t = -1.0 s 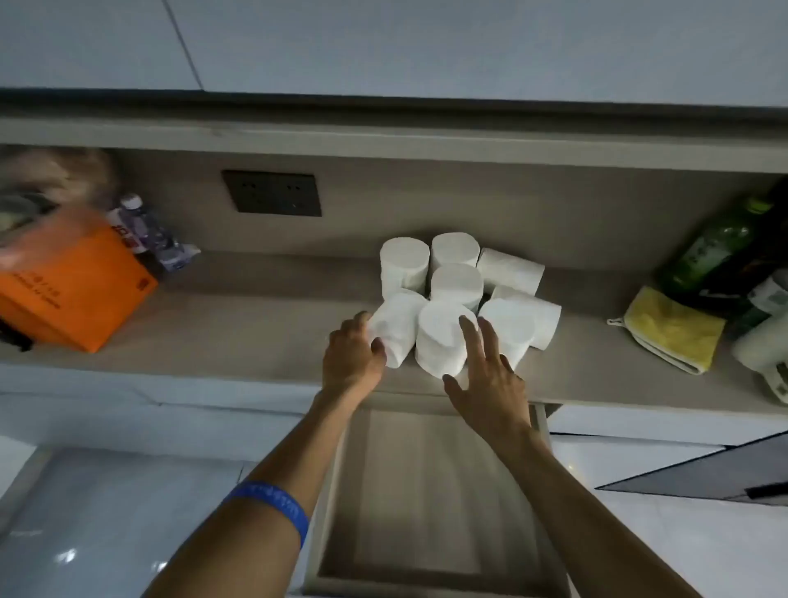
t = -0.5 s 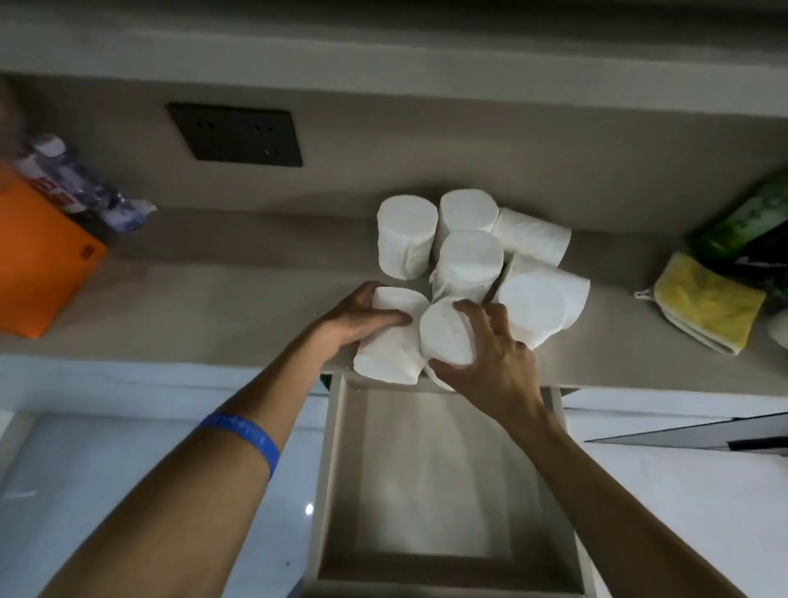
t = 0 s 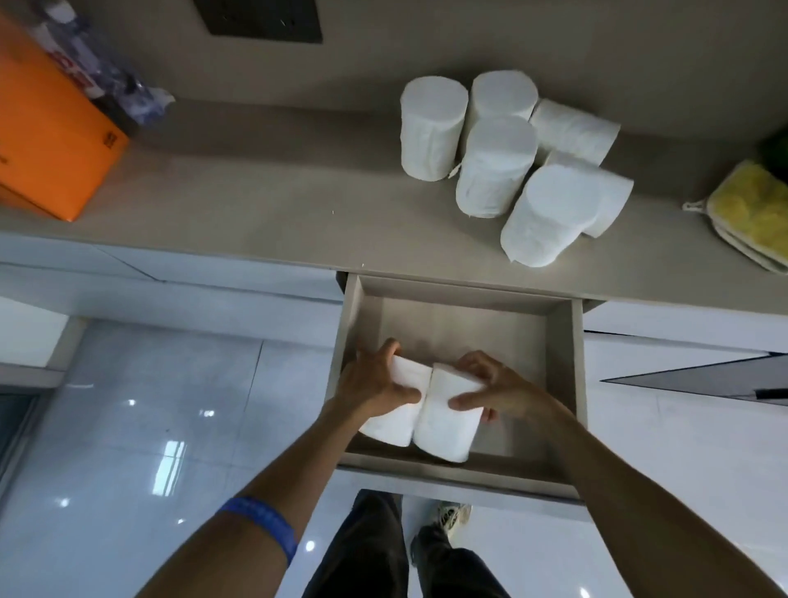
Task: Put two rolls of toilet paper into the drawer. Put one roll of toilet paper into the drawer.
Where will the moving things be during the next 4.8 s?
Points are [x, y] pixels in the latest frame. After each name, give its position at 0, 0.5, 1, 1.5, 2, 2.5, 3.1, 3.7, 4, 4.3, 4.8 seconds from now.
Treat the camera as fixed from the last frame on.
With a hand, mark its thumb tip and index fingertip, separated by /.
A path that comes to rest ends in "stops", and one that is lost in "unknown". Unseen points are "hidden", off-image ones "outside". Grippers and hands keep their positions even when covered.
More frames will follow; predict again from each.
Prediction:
white toilet paper roll: [394, 402] [369, 414] [376, 399] stops
white toilet paper roll: [448, 413] [423, 418] stops
white toilet paper roll: [549, 215] [549, 215] [560, 213] [517, 373] [478, 426] stops
white toilet paper roll: [600, 191] [600, 191] [600, 191] [600, 191] [600, 191] [564, 222] [536, 409] [535, 432] stops
white toilet paper roll: [432, 127] [432, 127] [432, 127] [432, 127] [432, 127] [432, 127] [432, 127] [439, 124] [438, 148] [406, 303] [385, 338]
white toilet paper roll: [495, 165] [495, 165] [495, 165] [495, 165] [495, 165] [495, 165] [495, 165] [499, 163] [485, 194] [477, 336] [434, 338]
left hand: [421, 396]/[399, 353] [375, 396]/[377, 379] [565, 240]/[552, 174] [534, 358]/[510, 326] [488, 403]/[480, 384] [483, 401]/[474, 385] [484, 403]/[474, 384] [433, 167]/[434, 88] [449, 166]/[445, 102] [421, 308]/[418, 258] [398, 316]/[394, 302]
right hand: [447, 408]/[452, 369] [423, 408]/[423, 377] [565, 210]/[595, 184] [511, 327]/[519, 322] [517, 301]/[519, 307] [540, 241]/[586, 206] [543, 400]/[544, 380] [487, 188]/[531, 120] [472, 205]/[515, 147] [467, 327]/[491, 290] [431, 328]/[456, 305]

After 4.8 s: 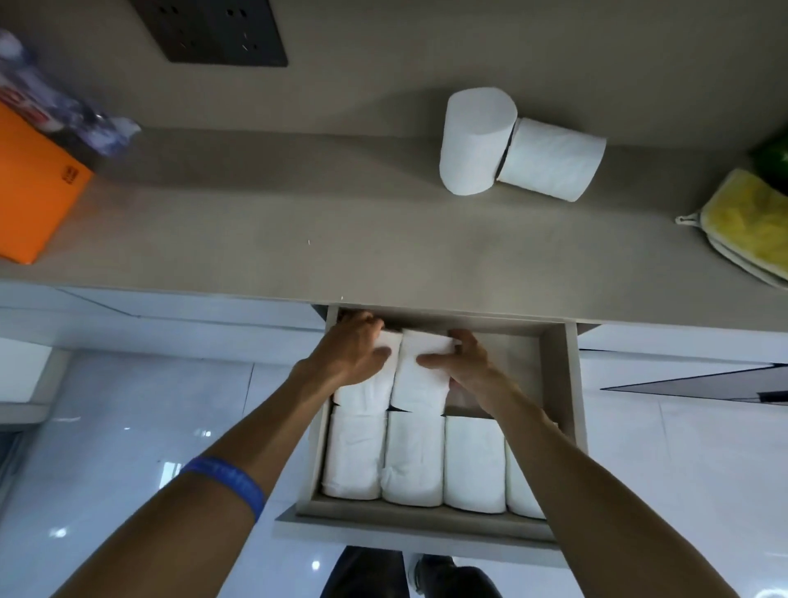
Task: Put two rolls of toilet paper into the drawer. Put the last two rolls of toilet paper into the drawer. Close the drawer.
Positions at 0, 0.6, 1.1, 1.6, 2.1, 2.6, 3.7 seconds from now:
white toilet paper roll: [475, 139] [475, 139] [485, 143] [460, 318] [476, 368] [478, 374] [475, 377]
white toilet paper roll: [552, 159] [552, 159] [536, 163] [541, 376] [532, 363] [528, 371] [532, 382]
left hand: [382, 350]/[378, 333] [467, 187]/[460, 129] [493, 163]/[474, 104] [464, 306]/[445, 271] [495, 343]/[455, 323] [484, 366]/[476, 331] [286, 513]/[324, 504]
right hand: [417, 361]/[444, 331] [537, 188]/[536, 182] [520, 196]/[557, 143] [529, 361]/[562, 356] [508, 354]/[564, 343] [529, 382]/[525, 339] [589, 530]/[515, 526]

